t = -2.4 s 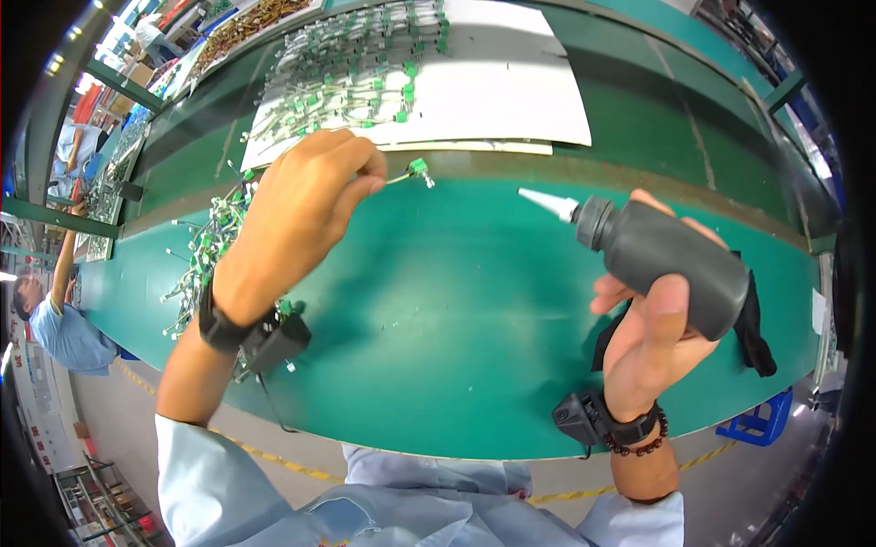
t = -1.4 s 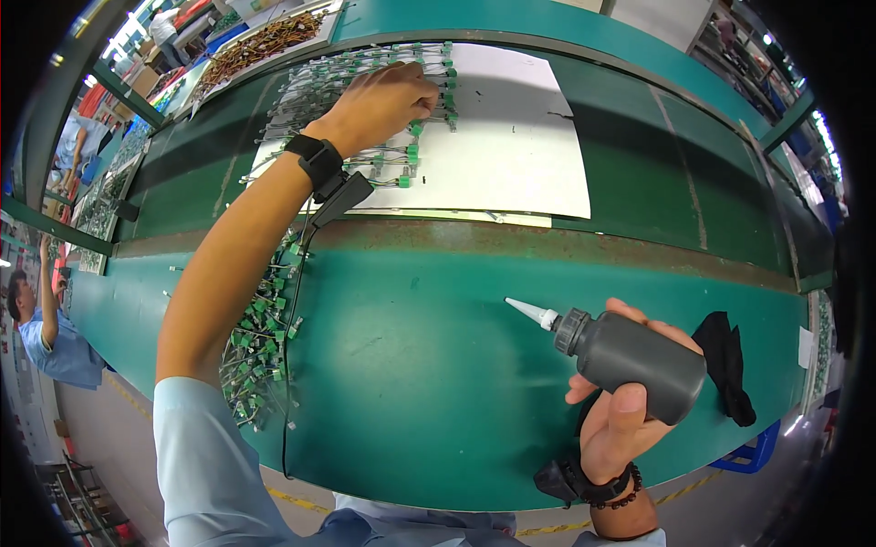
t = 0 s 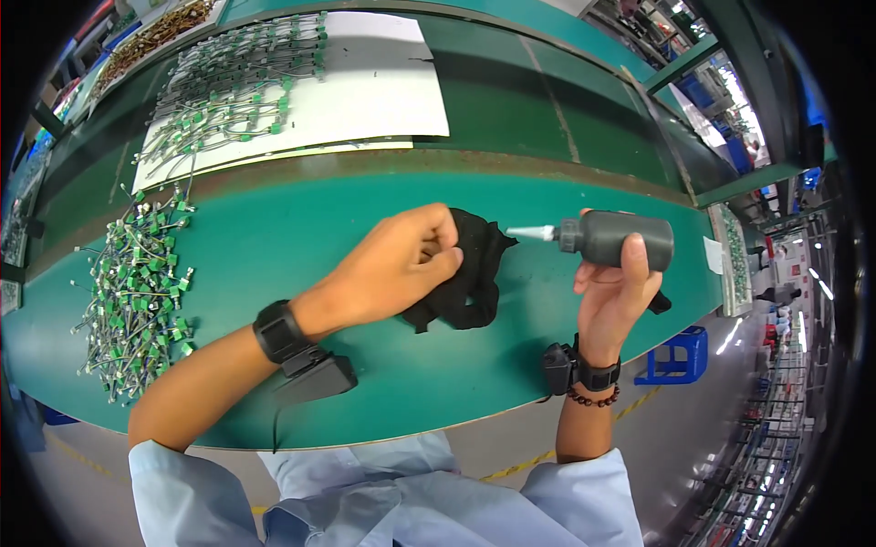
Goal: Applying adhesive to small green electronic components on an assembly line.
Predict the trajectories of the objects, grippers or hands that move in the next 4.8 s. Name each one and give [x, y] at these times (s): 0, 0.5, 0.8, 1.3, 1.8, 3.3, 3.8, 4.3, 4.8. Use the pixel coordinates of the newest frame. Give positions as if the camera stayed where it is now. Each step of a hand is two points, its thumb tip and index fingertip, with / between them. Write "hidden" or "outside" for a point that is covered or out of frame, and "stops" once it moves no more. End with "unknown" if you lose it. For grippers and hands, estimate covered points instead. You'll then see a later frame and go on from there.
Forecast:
dark glue bottle with white nozzle: [616, 239] [540, 217] [535, 246] [545, 219] [527, 202] [481, 212] [489, 211] [479, 326] [420, 336]
large black cloth: [465, 276] [425, 300] [404, 341] [377, 342] [382, 316] stops
green component with wires: hidden hidden hidden hidden hidden [270, 230] [305, 247] [321, 265] [332, 276]
left hand: [458, 259]/[449, 255] [429, 258]/[425, 262] [416, 322]/[396, 329] [377, 298]/[376, 292] [172, 230]/[163, 229] [270, 264]/[287, 255] [310, 287]/[311, 284] [320, 300]/[326, 305] [325, 311]/[323, 318]
right hand: [644, 238]/[615, 216] [552, 206]/[537, 189] [560, 250]/[526, 205] [587, 216]/[546, 181] [577, 186]/[527, 150] [514, 198]/[477, 177] [526, 200]/[486, 171] [483, 387]/[526, 275] [425, 396]/[420, 294]

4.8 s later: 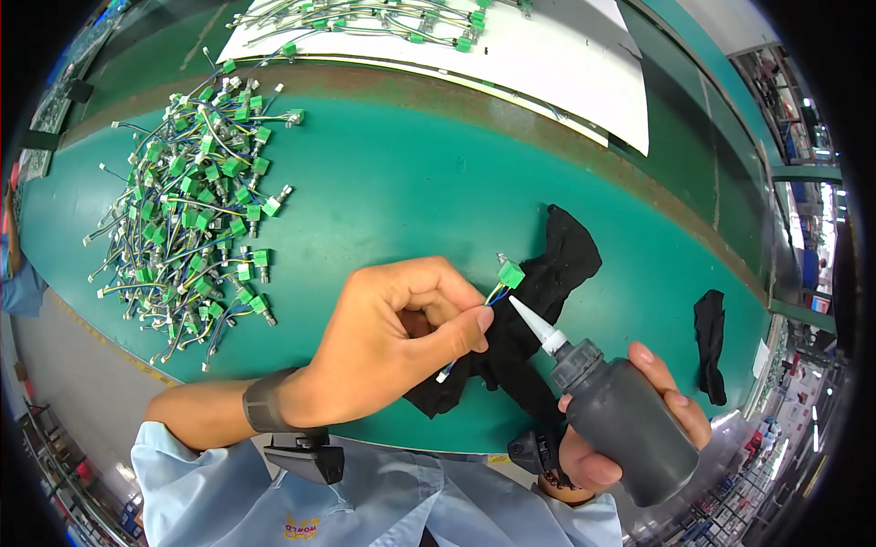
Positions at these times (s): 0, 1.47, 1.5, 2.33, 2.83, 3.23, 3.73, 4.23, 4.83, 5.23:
dark glue bottle with white nozzle: [624, 421] [625, 411] [625, 411] [630, 411] [630, 411] [630, 411] [633, 411] stops
right hand: [602, 477]/[644, 380] [616, 489]/[663, 397] [617, 490]/[663, 398] [619, 487]/[673, 389] [625, 489]/[679, 391] [623, 491]/[683, 393] [623, 489]/[686, 387] [623, 486]/[690, 381] [634, 461]/[658, 373] [644, 458]/[651, 375]

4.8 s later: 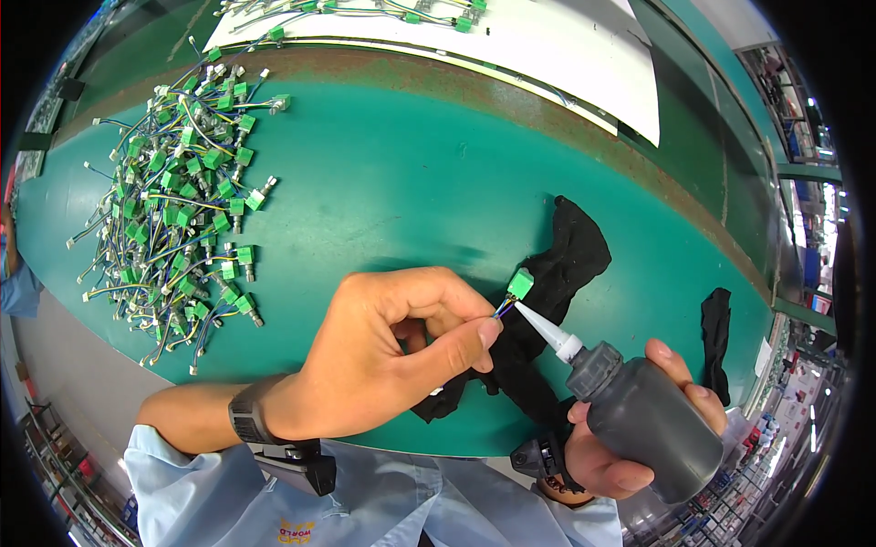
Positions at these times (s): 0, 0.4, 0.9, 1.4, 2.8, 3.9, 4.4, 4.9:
green component with wires: [520, 284] [522, 287] [523, 285] [522, 286] [493, 250] [508, 272] stops
left hand: [485, 332]/[483, 334] [487, 334]/[481, 337] [487, 336]/[484, 336] [485, 334]/[484, 337] [472, 279]/[461, 319] [483, 304]/[479, 341] [487, 310]/[482, 346] [488, 313]/[482, 346]
right hand: [639, 475]/[667, 380] [649, 473]/[660, 384] [650, 478]/[662, 378] [623, 491]/[706, 388] [637, 497]/[710, 397] [602, 505]/[698, 387] [595, 502]/[693, 384] [597, 509]/[692, 387]

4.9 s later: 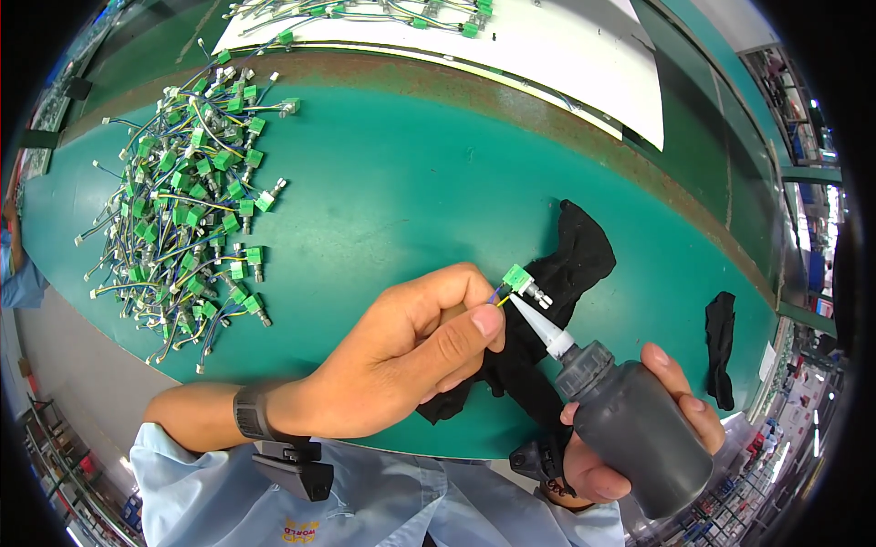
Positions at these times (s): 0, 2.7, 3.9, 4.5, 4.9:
dark glue bottle with white nozzle: [635, 427] [639, 427] [647, 429] [672, 423] [679, 447]
green component with wires: [517, 279] hidden [516, 280] [510, 260] [497, 281]
right hand: [600, 510]/[695, 388] [611, 501]/[702, 387] [629, 498]/[702, 390] [666, 500]/[719, 390] [676, 494]/[714, 400]

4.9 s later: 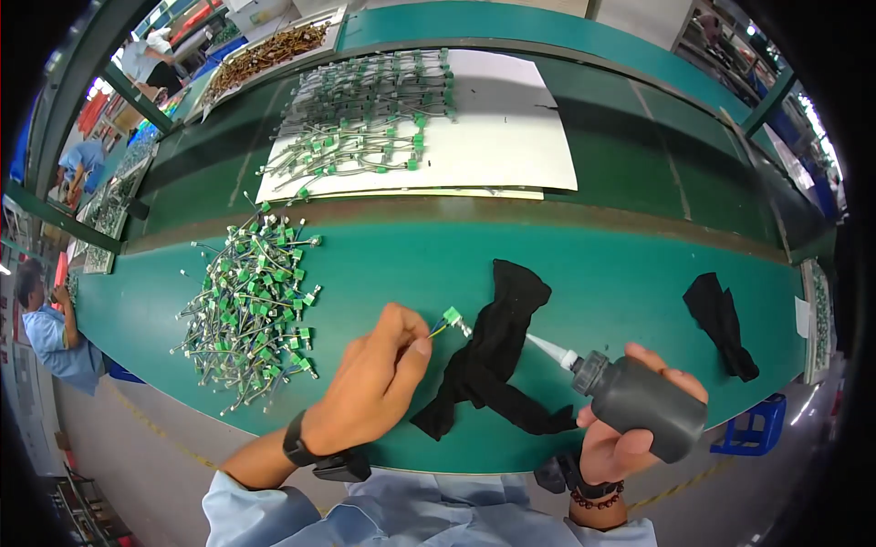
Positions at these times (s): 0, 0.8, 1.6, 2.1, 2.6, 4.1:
dark glue bottle with white nozzle: [641, 402] [655, 408] [657, 409] [660, 395] [659, 390] [515, 487]
green component with wires: [450, 319] [441, 121] [452, 126] [452, 126] [452, 126] hidden
green component with wires: hidden hidden hidden [305, 361] [305, 361] [427, 376]
left hand: [419, 337]/[423, 344] [418, 126]/[412, 124] [424, 118]/[421, 113] [326, 178]/[314, 181] [288, 372]/[283, 360] [404, 400]/[402, 404]
right hand: [645, 440]/[674, 355] [681, 425]/[671, 389] [685, 426]/[672, 387] [688, 403]/[666, 375] [688, 395]/[648, 406] [506, 539]/[550, 488]

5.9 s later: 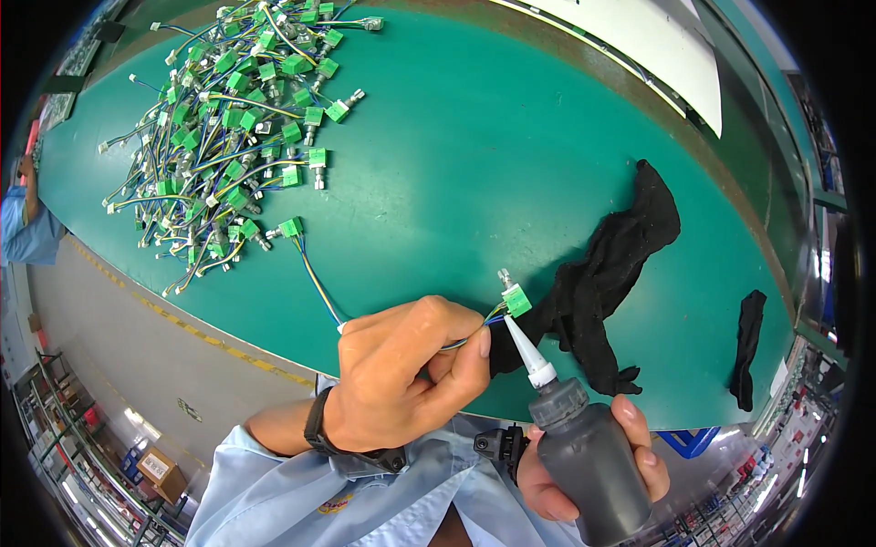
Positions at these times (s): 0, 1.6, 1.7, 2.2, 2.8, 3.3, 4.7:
dark glue bottle with white nozzle: [589, 461] [593, 461] [593, 462] [597, 465] [596, 478] [598, 469] [598, 463]
left hand: [475, 331]/[464, 334] [477, 328]/[466, 339] [477, 328]/[466, 340] [471, 324]/[463, 336] [469, 303]/[477, 331] [476, 313]/[478, 329] [483, 319]/[483, 338]
right hand: [561, 516]/[643, 464] [567, 516]/[649, 466] [568, 516]/[649, 465] [572, 454]/[621, 516] [570, 516]/[657, 496] [556, 493]/[649, 494] [573, 513]/[654, 465]

